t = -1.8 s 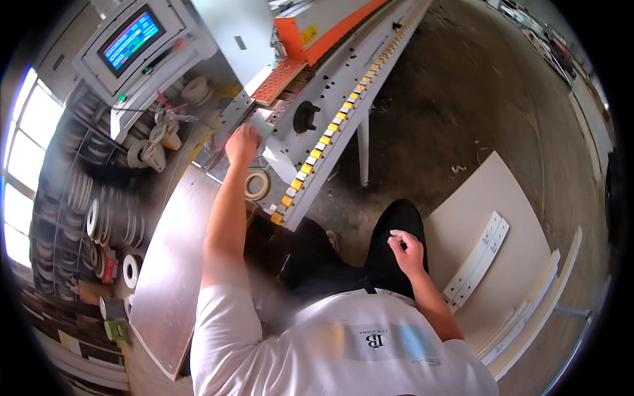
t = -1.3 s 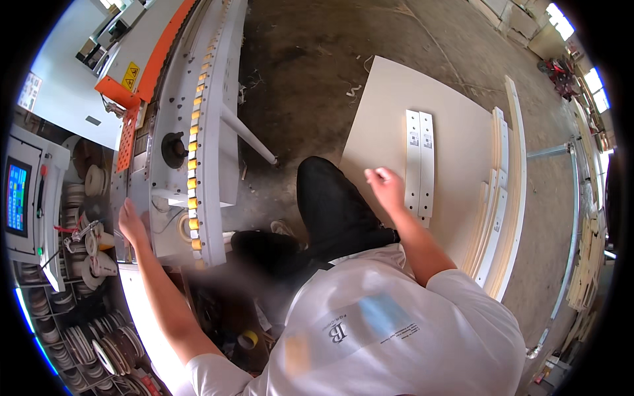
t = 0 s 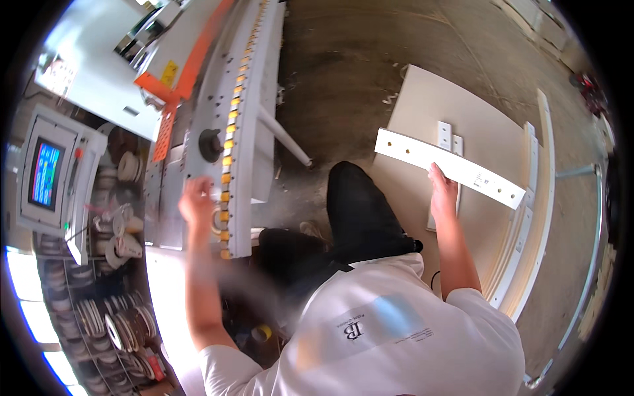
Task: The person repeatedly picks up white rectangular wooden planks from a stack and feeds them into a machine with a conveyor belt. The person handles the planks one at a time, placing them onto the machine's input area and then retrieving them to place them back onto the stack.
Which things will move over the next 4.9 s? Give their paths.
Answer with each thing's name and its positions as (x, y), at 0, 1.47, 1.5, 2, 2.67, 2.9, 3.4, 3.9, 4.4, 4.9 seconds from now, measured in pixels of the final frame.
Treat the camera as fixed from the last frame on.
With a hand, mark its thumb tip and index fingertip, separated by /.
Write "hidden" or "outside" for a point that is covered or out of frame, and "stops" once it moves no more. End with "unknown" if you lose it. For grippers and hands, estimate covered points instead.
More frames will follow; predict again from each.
short white drilled plank: (449, 167) (165, 183) (166, 183) (165, 180) (170, 137) hidden hidden hidden hidden hidden
short white drilled plank: (444, 145) (444, 145) (444, 145) (444, 145) (444, 145) (444, 145) (442, 175) (448, 163) (410, 160) (342, 182)
left hand: (207, 184)/(207, 179) (168, 210)/(166, 206) (169, 210)/(167, 206) (169, 205)/(167, 203) (169, 178)/(159, 174) (172, 184)/(163, 179) (174, 187)/(167, 183) (176, 187)/(171, 182) (298, 186)/(297, 167) (295, 211)/(291, 195)
right hand: (433, 166)/(435, 160) (346, 214)/(347, 209) (347, 214)/(348, 209) (347, 214)/(347, 210) (342, 212)/(343, 207) (381, 188)/(385, 181) (436, 184)/(453, 182) (446, 169)/(443, 172) (401, 159)/(404, 153) (348, 200)/(346, 193)

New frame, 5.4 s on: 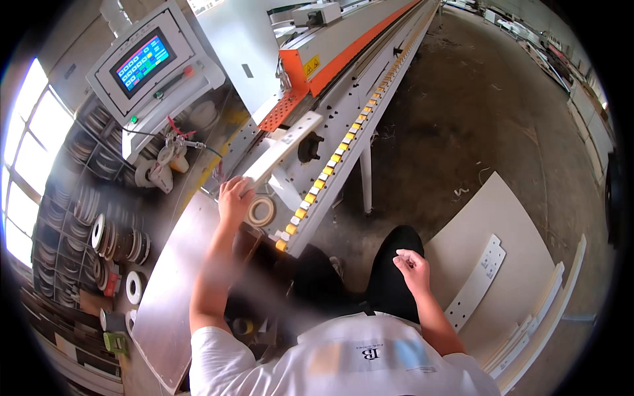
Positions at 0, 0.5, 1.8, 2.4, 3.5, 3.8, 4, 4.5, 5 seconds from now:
short white drilled plank: (277, 151) (252, 152) (294, 106) hidden hidden hidden hidden hidden hidden
short white drilled plank: (473, 280) (473, 280) (473, 280) (468, 278) (476, 269) (494, 253) (471, 256) (418, 244) (287, 154)
left hand: (253, 191)/(250, 178) (239, 182)/(237, 177) (261, 152)/(255, 142) (262, 155)/(257, 145) (263, 155)/(260, 149) (280, 159)/(280, 150) (348, 204)/(353, 188) (367, 249)/(369, 233) (258, 191)/(253, 180)
right hand: (396, 260)/(399, 255) (392, 262)/(396, 258) (449, 270)/(460, 266) (454, 286)/(471, 289) (467, 276)/(467, 283) (474, 256)/(475, 253) (454, 251)/(455, 250) (401, 262)/(405, 253) (386, 271)/(392, 262)

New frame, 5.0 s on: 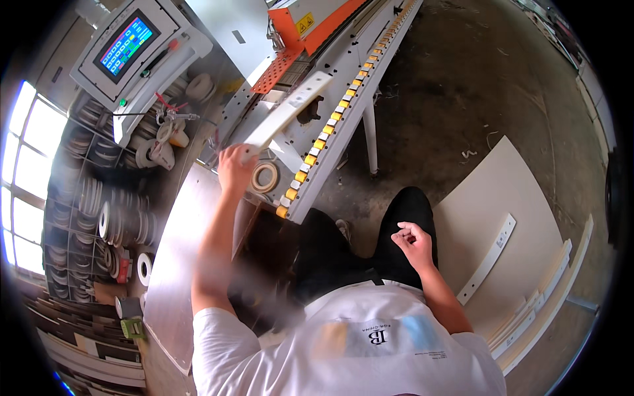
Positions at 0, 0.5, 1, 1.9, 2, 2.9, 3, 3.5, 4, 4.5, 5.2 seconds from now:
short white drilled plank: (281, 116) (249, 115) (259, 103) hidden hidden hidden hidden hidden hidden hidden hidden
short white drilled plank: (489, 259) (489, 259) (489, 259) (489, 259) (489, 259) (490, 259) (490, 258) (484, 251) (483, 248) (472, 229) (454, 203)
metal air blow gun with hose: (173, 116) (173, 116) (173, 116) (173, 118) (174, 115) (242, 136) (309, 194) (285, 208) (186, 264) (241, 255) (293, 211)
left hand: (255, 158)/(249, 147) (241, 140)/(239, 139) (256, 120)/(254, 118) (184, 119)/(175, 124) (178, 119)/(171, 123) (259, 135)/(257, 125) (302, 194)/(300, 180) (275, 223)/(270, 204) (181, 270)/(177, 262) (243, 270)/(236, 251) (292, 227)/(284, 211)
right hand: (394, 236)/(399, 226) (396, 235)/(401, 226) (398, 233)/(402, 225) (452, 232)/(443, 238) (467, 233)/(457, 239) (465, 282)/(479, 287) (464, 281)/(480, 287) (459, 277)/(476, 277) (472, 258)/(488, 261) (463, 250)/(480, 244) (457, 234)/(457, 221)

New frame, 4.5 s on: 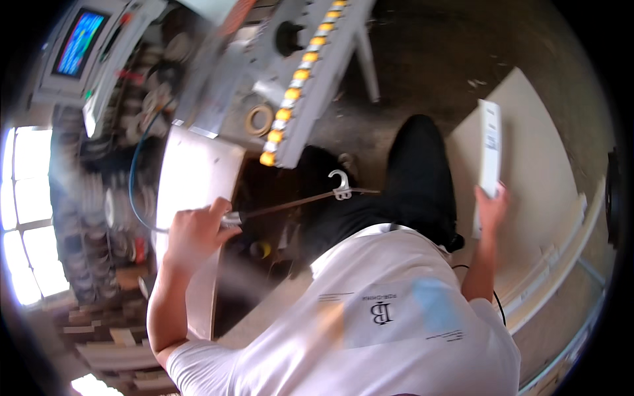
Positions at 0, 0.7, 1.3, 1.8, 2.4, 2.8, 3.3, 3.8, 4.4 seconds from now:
short white drilled plank: (489, 166) (474, 138) (504, 161) (497, 164) (418, 114) (389, 99) (239, 49) (223, 49) (247, 16)
metal air blow gun with hose: (228, 219) (277, 159) (125, 103) (144, 83) (150, 83) stops
left hand: (236, 233)/(225, 213) (284, 175)/(271, 158) (135, 97)/(129, 98) (137, 79)/(136, 83) (327, 152)/(327, 119) (319, 145)/(315, 124) (227, 102)/(219, 92) (223, 75)/(221, 73) (231, 52)/(223, 56)
right hand: (479, 189)/(497, 183) (475, 173)/(474, 157) (504, 152)/(506, 145) (501, 160)/(499, 153) (428, 118)/(436, 111) (388, 156)/(387, 155) (406, 168)/(408, 167) (405, 168)/(408, 167) (397, 171)/(402, 167)

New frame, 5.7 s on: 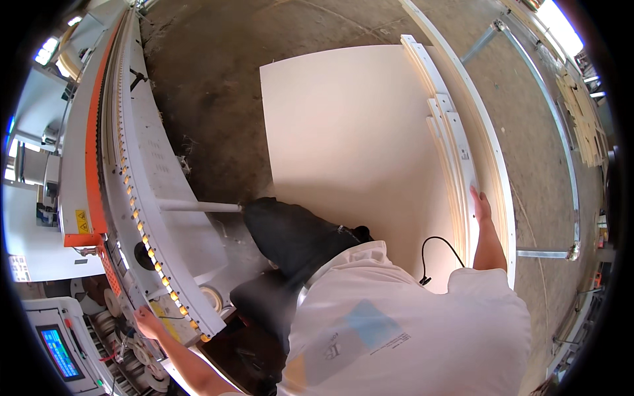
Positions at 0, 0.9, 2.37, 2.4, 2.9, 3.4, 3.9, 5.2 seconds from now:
long white drilled plank: (468, 186) (393, 155) (251, 186) (246, 195) (215, 266) (166, 333) (166, 346) (136, 301)
stack of long white planks: (458, 168) (376, 143) (343, 128) stops
left hand: (139, 307)/(142, 310) (142, 309)/(145, 311) (197, 280)/(190, 275) (203, 279)/(197, 273) (213, 302)/(197, 301) (178, 341)/(170, 343) (161, 335)/(160, 335) (157, 326)/(152, 325)
right hand: (471, 187)/(476, 191) (376, 131)/(399, 140) (306, 184)/(288, 166) (300, 190)/(280, 174) (245, 257)/(221, 247) (276, 252)/(264, 244) (279, 247)/(271, 241) (275, 241)/(269, 237)

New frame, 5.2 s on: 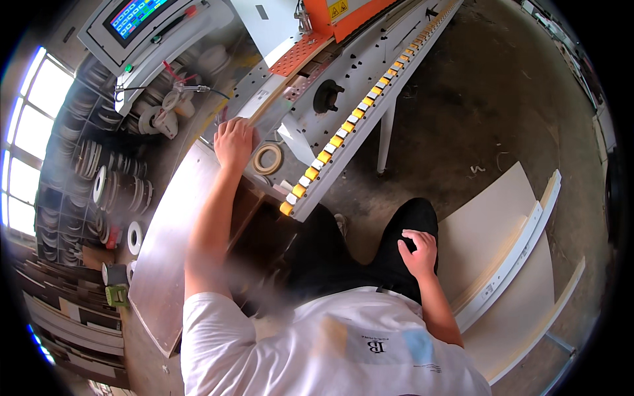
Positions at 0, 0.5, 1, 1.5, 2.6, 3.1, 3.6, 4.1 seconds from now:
long white drilled plank: (266, 94) (292, 67) hidden hidden hidden hidden hidden hidden
long white drilled plank: (498, 277) (498, 277) (494, 282) (504, 276) (525, 256) (427, 241) (255, 161) (223, 151)
left hand: (250, 128)/(247, 121) (242, 129)/(238, 119) (243, 128)/(240, 120) (245, 128)/(243, 123) (289, 147)/(291, 133) (388, 242)/(403, 225) (241, 191)/(234, 175) (232, 161)/(226, 151)
right hand: (402, 242)/(405, 235) (400, 240)/(405, 235) (480, 277)/(493, 280) (492, 281)/(501, 285) (530, 266)/(529, 257) (425, 236)/(427, 226) (395, 239)/(405, 231) (399, 240)/(407, 234)

